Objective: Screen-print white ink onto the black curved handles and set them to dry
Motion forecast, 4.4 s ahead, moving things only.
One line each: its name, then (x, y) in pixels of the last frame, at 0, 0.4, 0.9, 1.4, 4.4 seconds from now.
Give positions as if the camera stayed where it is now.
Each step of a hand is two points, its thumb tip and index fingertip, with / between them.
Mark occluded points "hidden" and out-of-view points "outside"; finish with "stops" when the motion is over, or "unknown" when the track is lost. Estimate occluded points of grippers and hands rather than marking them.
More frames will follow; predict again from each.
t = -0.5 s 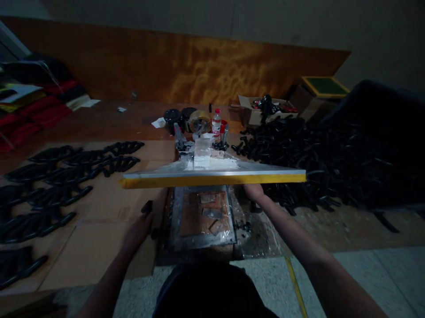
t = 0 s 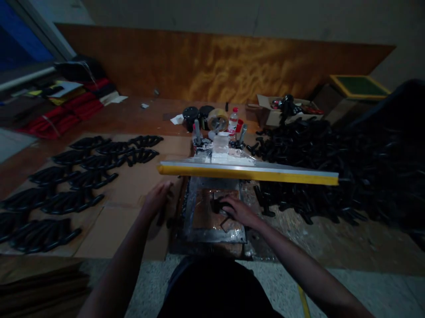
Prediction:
aluminium screen-printing frame with yellow edge: (239, 168) (230, 194) (223, 206) (221, 206) (227, 207)
small ink-covered squeegee: (221, 148) (221, 148) (219, 181) (218, 191) (221, 173)
black curved handle: (219, 206) hidden hidden hidden (151, 215)
left hand: (168, 184)/(171, 189) (179, 180)/(190, 182) (195, 209)/(194, 202) (195, 208)/(196, 203) (188, 201)/(194, 197)

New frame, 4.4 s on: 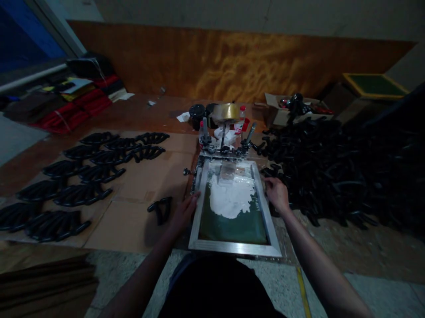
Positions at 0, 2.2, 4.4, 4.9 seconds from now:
aluminium screen-printing frame with yellow edge: (234, 206) (252, 165) stops
left hand: (195, 198)/(200, 194) (214, 207)/(211, 203) (213, 210)/(214, 208) (216, 210)/(213, 204)
right hand: (262, 180)/(259, 179) (242, 196)/(240, 194) unknown

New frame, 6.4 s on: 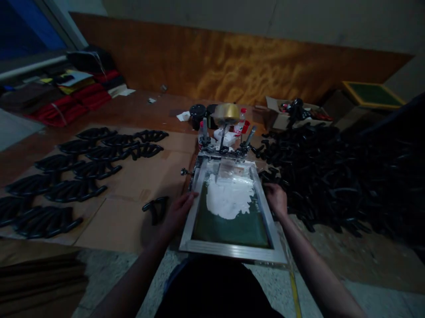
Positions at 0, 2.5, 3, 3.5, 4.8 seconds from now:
aluminium screen-printing frame with yellow edge: (231, 207) (240, 168) (240, 168) (231, 204) (229, 205)
right hand: (260, 186)/(256, 182) (275, 194)/(268, 192) (234, 208)/(226, 200) unknown

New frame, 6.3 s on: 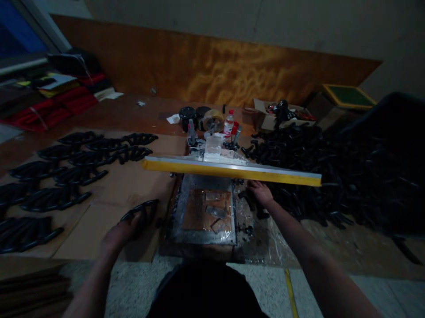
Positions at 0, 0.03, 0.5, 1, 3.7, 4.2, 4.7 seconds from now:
aluminium screen-printing frame with yellow edge: (224, 165) (224, 165) (224, 165) (219, 202) (216, 163) stops
black curved handle: (153, 208) (153, 208) (153, 208) (153, 208) (153, 208) (151, 204) (116, 190)
black curved handle: (147, 210) (147, 210) (147, 210) (147, 210) (147, 210) (144, 208) (100, 193)
black curved handle: (142, 213) (142, 213) (142, 213) (142, 213) (142, 213) (137, 213) (83, 199)
black curved handle: (135, 216) (135, 216) (135, 216) (135, 216) (135, 216) (126, 218) (50, 209)
black curved handle: (129, 217) (128, 217) (119, 226) (119, 226) (119, 226) (113, 228) (6, 223)
black curved handle: (252, 187) (252, 188) (216, 203) hidden (111, 237) (108, 238) (7, 233)
right hand: (253, 190)/(247, 188) (253, 190)/(247, 188) (229, 204)/(220, 196) unknown

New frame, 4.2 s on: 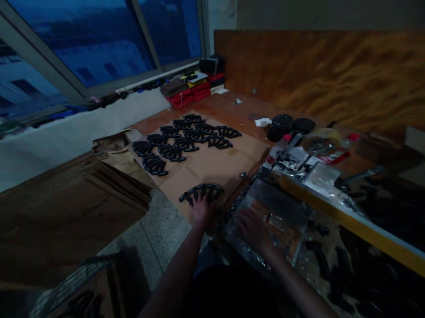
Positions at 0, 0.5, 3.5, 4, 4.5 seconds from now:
aluminium screen-printing frame with yellow edge: (345, 212) (345, 212) (345, 212) (361, 231) (307, 249)
black curved handle: (217, 192) (212, 173) hidden hidden (232, 162)
black curved handle: (211, 192) (201, 169) hidden hidden (227, 160)
black curved handle: (205, 192) (191, 167) hidden hidden (224, 159)
black curved handle: (199, 192) (179, 166) hidden hidden (220, 158)
black curved handle: (192, 194) (168, 166) hidden hidden (218, 157)
black curved handle: (185, 198) (160, 168) hidden hidden (215, 156)
black curved handle: hidden (260, 221) hidden (279, 237) hidden
left hand: (215, 202)/(208, 194) (165, 176)/(190, 165) unknown
right hand: (240, 221)/(235, 219) (260, 227)/(255, 225) unknown

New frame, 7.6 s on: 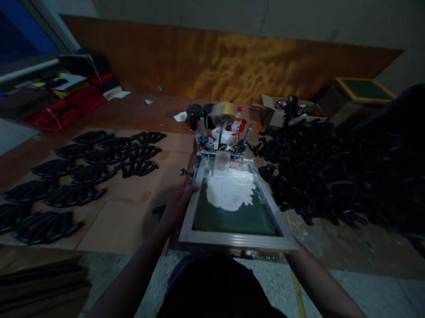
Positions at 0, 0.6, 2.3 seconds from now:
aluminium screen-printing frame with yellow edge: (232, 198) (226, 203) (231, 169)
small ink-covered squeegee: (222, 162) (219, 202) (223, 146)
left hand: (191, 187)/(198, 188) (199, 205)/(197, 197) unknown
right hand: (256, 189)/(251, 188) (228, 205)/(224, 205) (261, 206)/(256, 204)

